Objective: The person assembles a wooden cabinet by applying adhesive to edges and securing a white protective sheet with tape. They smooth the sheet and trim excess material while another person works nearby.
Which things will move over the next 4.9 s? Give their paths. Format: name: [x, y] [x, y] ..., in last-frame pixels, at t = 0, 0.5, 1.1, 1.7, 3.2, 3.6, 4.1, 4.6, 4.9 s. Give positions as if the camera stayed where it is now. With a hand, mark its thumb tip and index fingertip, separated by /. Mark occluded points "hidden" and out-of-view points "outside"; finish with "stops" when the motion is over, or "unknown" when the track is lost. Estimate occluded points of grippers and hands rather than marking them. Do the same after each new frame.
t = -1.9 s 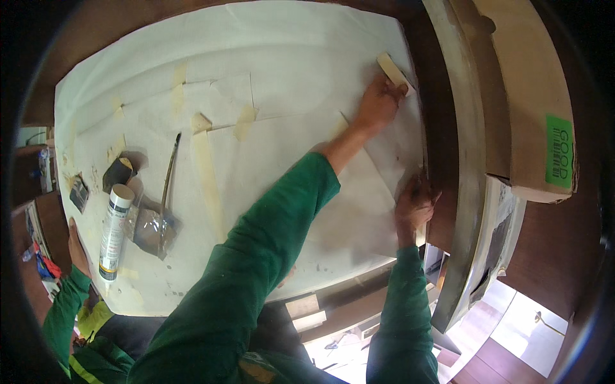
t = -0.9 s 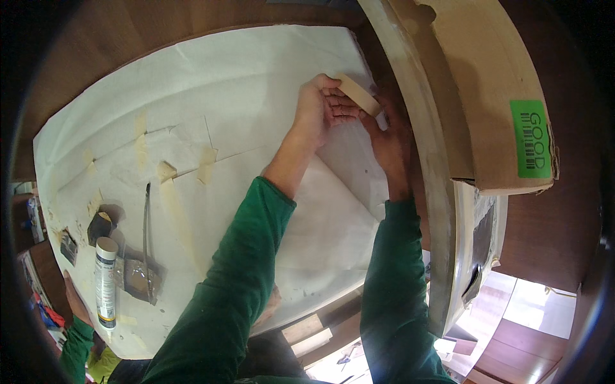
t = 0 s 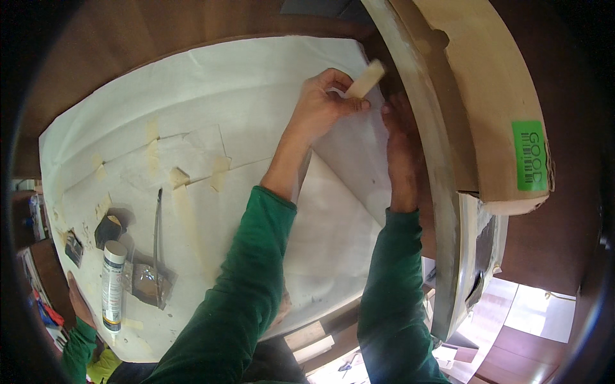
roll of beige masking tape: [365, 82] [365, 68] [343, 58] [342, 57] [357, 93] [359, 124] [401, 232] [410, 224] [417, 217]
left hand: [365, 105]/[356, 90] [352, 90]/[350, 77] [328, 73]/[324, 56] [326, 67]/[323, 58] [335, 78]/[331, 71] [325, 86]/[336, 82] [333, 84]/[336, 83] [339, 95]/[334, 95] [344, 51]/[338, 51]
right hand: [380, 108]/[390, 93] [358, 85]/[355, 75] [330, 83]/[339, 60] [333, 84]/[337, 62] [348, 97]/[358, 86] [346, 121]/[364, 112] [403, 228]/[409, 221] [411, 215]/[414, 207] [416, 219]/[418, 209]

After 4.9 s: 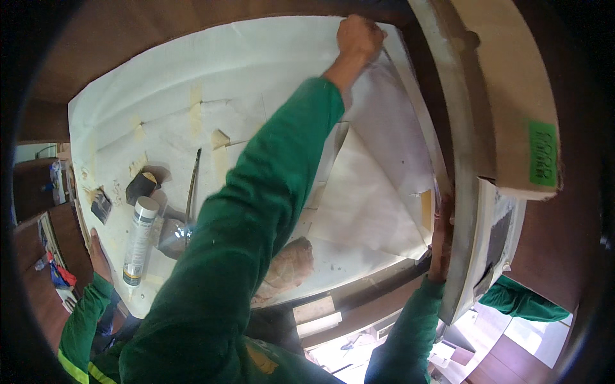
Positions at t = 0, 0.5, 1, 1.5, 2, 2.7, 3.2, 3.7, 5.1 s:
roll of beige masking tape: [440, 204] [441, 214] [448, 212] [443, 212] [441, 209] [447, 208] [438, 197] [431, 186] [438, 208]
left hand: [385, 36]/[378, 35] [397, 38]/[400, 36] [402, 29]/[397, 31] [403, 35]/[401, 34] [401, 35]/[399, 32] [407, 41]/[403, 35] [411, 45]/[403, 34] [413, 49]/[403, 35] [429, 160]/[431, 128]
right hand: [438, 206]/[442, 196] [445, 215]/[449, 198] [457, 209]/[460, 191] [451, 203]/[452, 188] [442, 196]/[445, 185] [451, 187]/[456, 182] [437, 187]/[438, 182] [431, 186]/[432, 183] [438, 189]/[436, 191]

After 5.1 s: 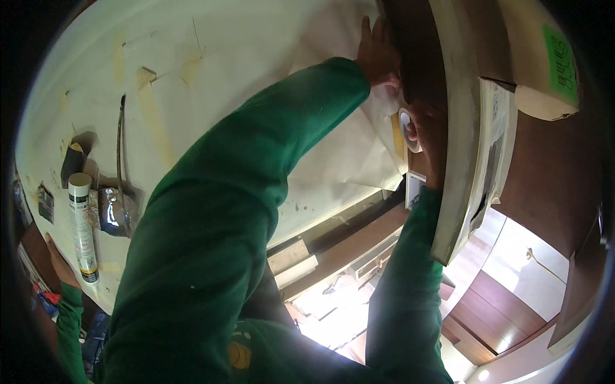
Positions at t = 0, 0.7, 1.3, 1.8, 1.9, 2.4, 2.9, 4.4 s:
roll of beige masking tape: [410, 130] [412, 145] [398, 131] [405, 148] [406, 148] [405, 152] [404, 146] [285, 164]
left hand: [396, 79]/[397, 46] [400, 106]/[403, 59] [403, 104]/[396, 68] [397, 61]/[386, 16] [394, 39]/outside outside [378, 50]/[364, 27] [342, 14]/[336, 10]
right hand: [408, 109]/[407, 111] [398, 108]/[400, 112] [401, 117]/[405, 111] [382, 143]/[392, 133] [386, 144]/[395, 135] [385, 156]/[392, 144] [382, 138]/[393, 127] [257, 186]/[273, 154]

